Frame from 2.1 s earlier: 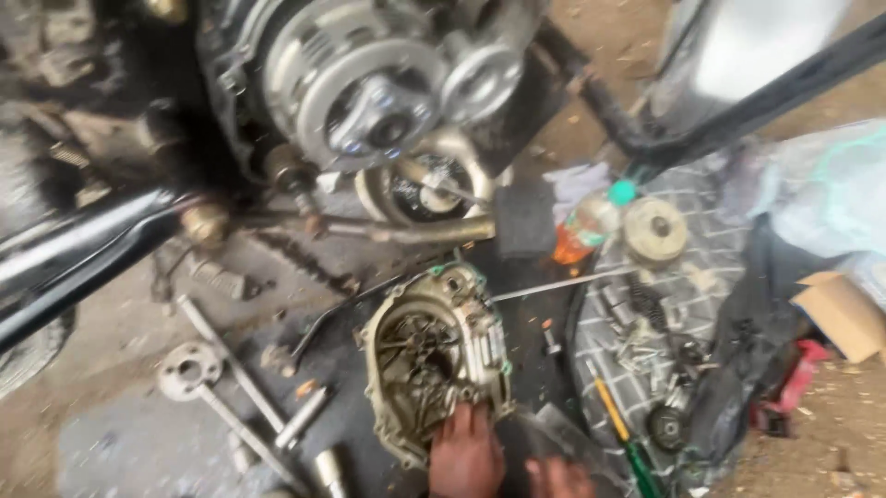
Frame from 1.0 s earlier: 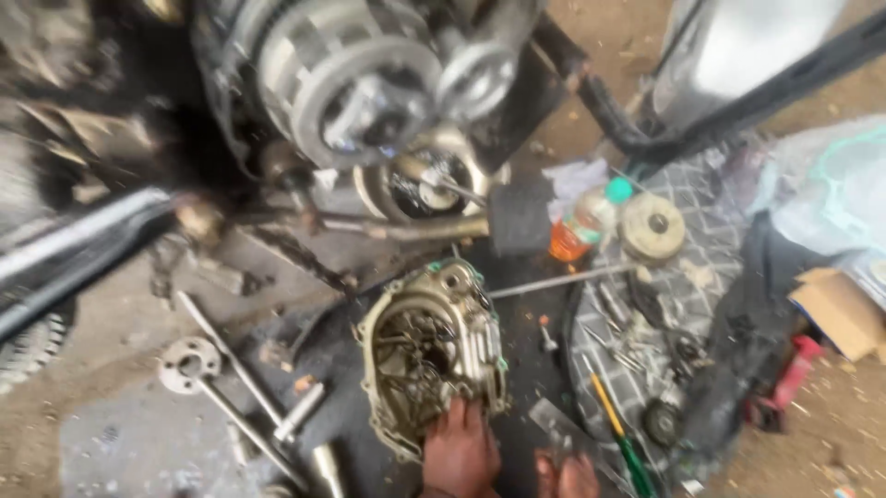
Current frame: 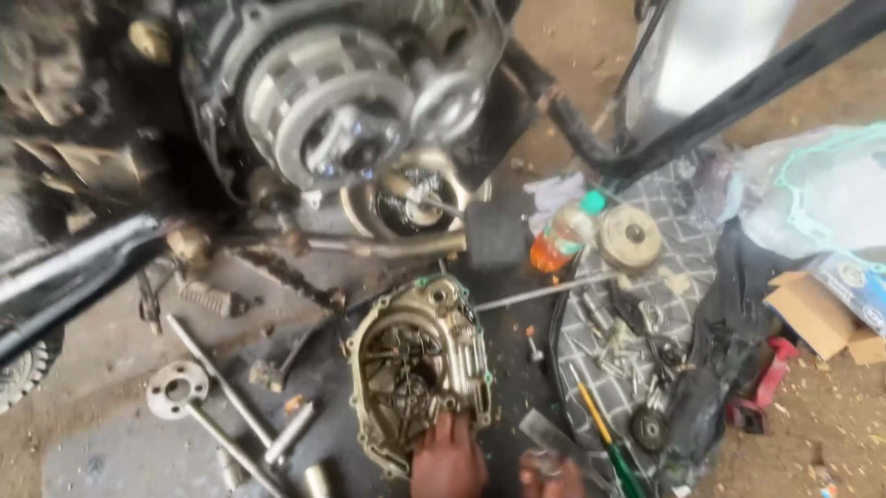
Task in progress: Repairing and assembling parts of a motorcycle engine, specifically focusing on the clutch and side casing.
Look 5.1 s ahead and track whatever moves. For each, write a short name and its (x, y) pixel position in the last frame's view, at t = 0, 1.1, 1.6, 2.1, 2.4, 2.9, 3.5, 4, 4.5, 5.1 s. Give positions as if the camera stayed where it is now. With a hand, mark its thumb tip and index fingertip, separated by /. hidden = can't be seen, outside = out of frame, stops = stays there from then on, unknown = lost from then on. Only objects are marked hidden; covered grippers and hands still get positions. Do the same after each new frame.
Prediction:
steel open-end spanner: (544, 466) hidden hidden (516, 459) (531, 448) (523, 430) (545, 442) (514, 415) (532, 445) (496, 428)
left hand: (469, 439)/(462, 415) (466, 446)/(456, 418) (485, 433)/(468, 400) (471, 422)/(478, 393) (465, 433)/(482, 407) (483, 409)/(463, 390) (479, 424)/(464, 403) (474, 421)/(459, 401) (475, 429)/(459, 407) (471, 421)/(455, 399)

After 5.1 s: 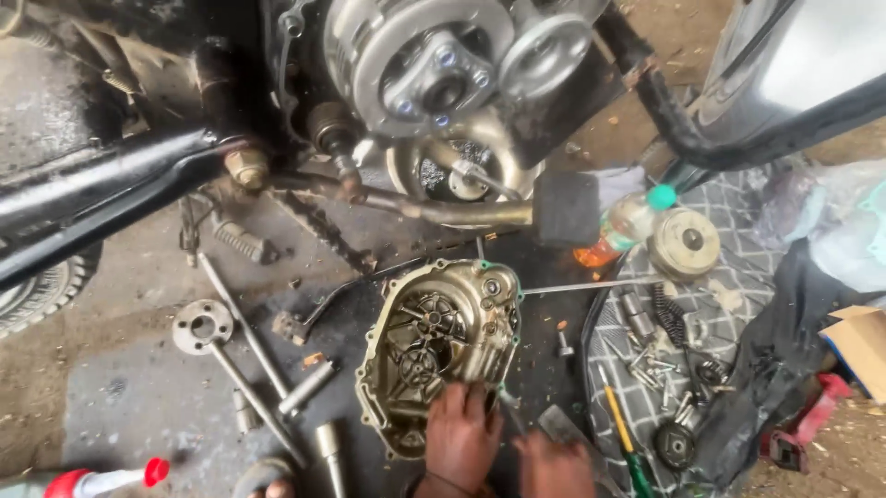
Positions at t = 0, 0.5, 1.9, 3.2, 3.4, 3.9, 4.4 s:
steel open-end spanner: (515, 419) (530, 418) (540, 415) (524, 439) (533, 446) (544, 469) (518, 415)
left hand: (491, 409)/(478, 384) (493, 411)/(480, 386) (488, 412)/(475, 393) (482, 416)/(474, 397) (483, 416)/(476, 398) (477, 418)/(470, 397) (472, 418)/(470, 399)
right hand: (522, 435)/(530, 445) (522, 430)/(530, 432) (528, 426)/(538, 435) (520, 445)/(529, 449) (524, 451)/(534, 467) (525, 457)/(537, 451) (530, 453)/(537, 440)

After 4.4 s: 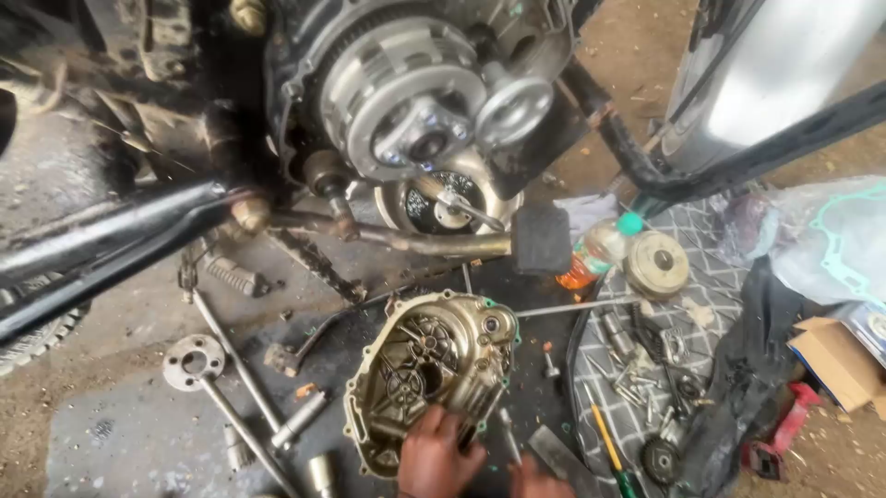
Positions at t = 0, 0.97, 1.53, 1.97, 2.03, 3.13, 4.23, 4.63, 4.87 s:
steel open-end spanner: (511, 440) (518, 463) (520, 475) hidden hidden (537, 494) (511, 459) (530, 480) (530, 473)

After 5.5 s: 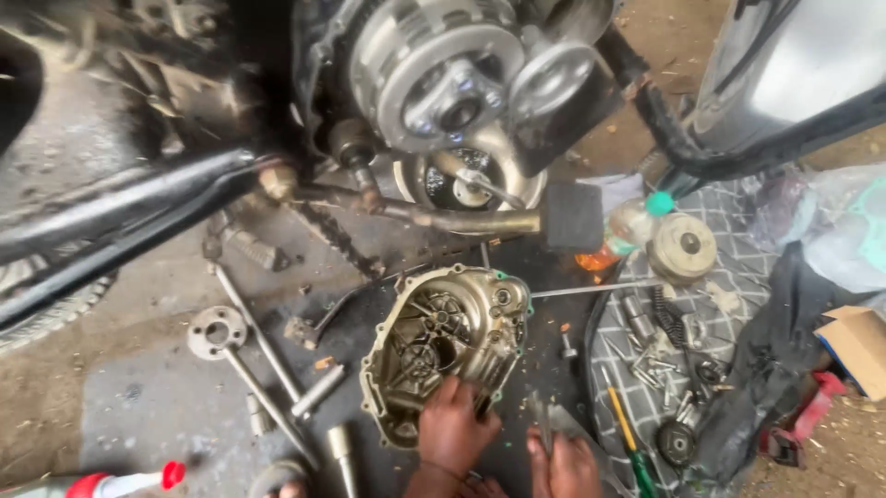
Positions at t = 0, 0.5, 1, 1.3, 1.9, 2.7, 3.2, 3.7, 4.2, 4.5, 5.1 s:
steel open-end spanner: (543, 426) (519, 421) (553, 440) (532, 418) (553, 441) (540, 429) (553, 465) (568, 473) stops
flat grey scraper blade: (569, 425) (569, 425) (569, 425) (569, 425) (569, 425) (569, 425) (569, 425) (569, 425) (599, 427) (593, 428) (548, 395)
left hand: (483, 410)/(477, 396) (485, 407)/(478, 390) (488, 410)/(479, 393) (488, 411)/(479, 394) (486, 410)/(480, 395) (487, 411)/(480, 393) (497, 402)/(477, 375) (497, 383)/(489, 381) (491, 381)/(484, 348) (502, 392)/(498, 383) (504, 416)/(498, 370)
right hand: (523, 442)/(532, 439) (526, 437)/(537, 440) (534, 440)/(538, 427) (530, 435)/(536, 423) (532, 433)/(536, 429) (530, 445)/(539, 445) (550, 468)/(562, 454) (588, 477)/(600, 458) (583, 464)/(603, 430) (579, 458)/(593, 445) (546, 419)/(559, 422)

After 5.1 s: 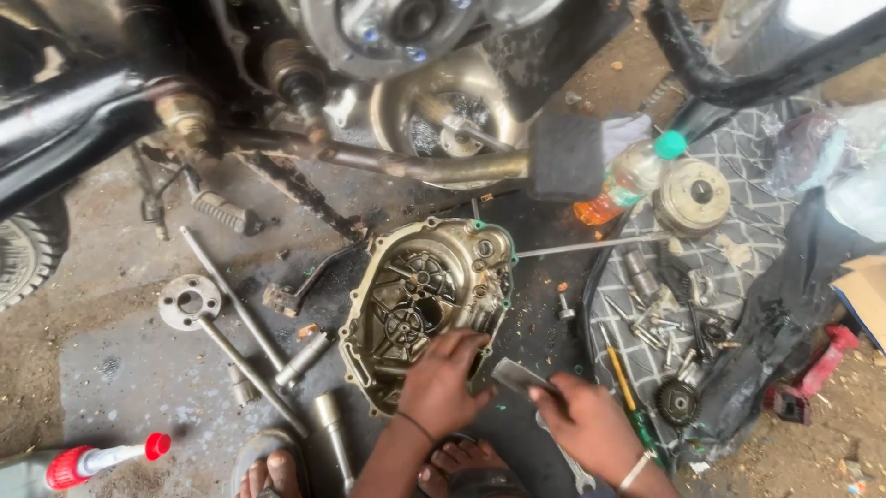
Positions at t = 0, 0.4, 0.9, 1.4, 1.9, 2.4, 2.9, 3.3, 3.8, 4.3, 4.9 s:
metal clutch side cover: (426, 314) (433, 320) (451, 332) (447, 333) (448, 329) (449, 330) (448, 332) (448, 332) (449, 335) (403, 333) (415, 328)
flat grey scraper blade: (523, 379) (487, 360) (478, 353) (489, 357) (480, 355) (471, 353) (505, 374) (528, 387) (552, 402) (558, 404) (515, 348)
left hand: (492, 392)/(486, 342) (503, 391)/(480, 336) (498, 391)/(483, 327) (502, 407)/(489, 324) (502, 398)/(484, 324) (503, 398)/(492, 339) (501, 389)/(489, 357) (495, 390)/(488, 357) (488, 385)/(492, 335) (480, 359)/(473, 309) (470, 261)/(470, 209)
right hand: (538, 394)/(553, 398) (514, 369)/(546, 373) (517, 373)/(540, 364) (519, 367)/(529, 356) (538, 352)/(534, 342) (521, 363)/(529, 352) (519, 356)/(515, 345) (524, 359)/(522, 350) (546, 445)/(559, 410) (535, 432)/(549, 376) (497, 398)/(499, 354)

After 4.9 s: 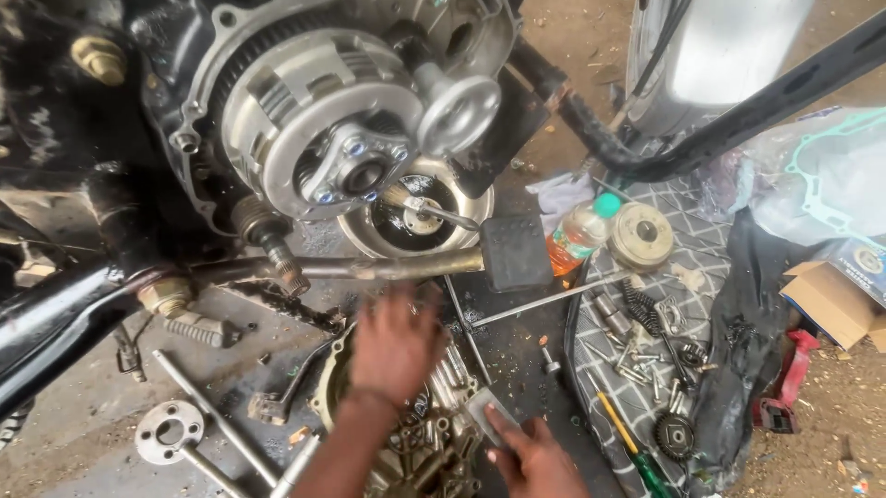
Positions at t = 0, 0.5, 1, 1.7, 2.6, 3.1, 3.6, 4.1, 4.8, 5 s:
metal clutch side cover: (404, 408) (400, 413) (411, 414) (422, 401) (424, 405) (432, 397) (433, 404) stops
flat grey scraper blade: (494, 419) (489, 414) (501, 406) (501, 420) (479, 376) (482, 385) (480, 377) (493, 431) (501, 452) (502, 454)
left hand: (444, 333)/(435, 287) (388, 336)/(386, 293) (387, 342)/(388, 293) (380, 328)/(390, 280) (400, 325)/(404, 300) (405, 318)/(407, 303) (411, 316)/(408, 302) (408, 317)/(405, 309) (399, 320)/(397, 309) (398, 323)/(395, 311)
right hand: (493, 454)/(488, 408) (492, 448)/(485, 404) (511, 439)/(487, 400) (501, 454)/(501, 414) (481, 405)/(477, 369) (479, 403)/(480, 374) (474, 391)/(476, 361) (489, 440)/(491, 415) (499, 471)/(500, 442) (504, 473)/(504, 442)

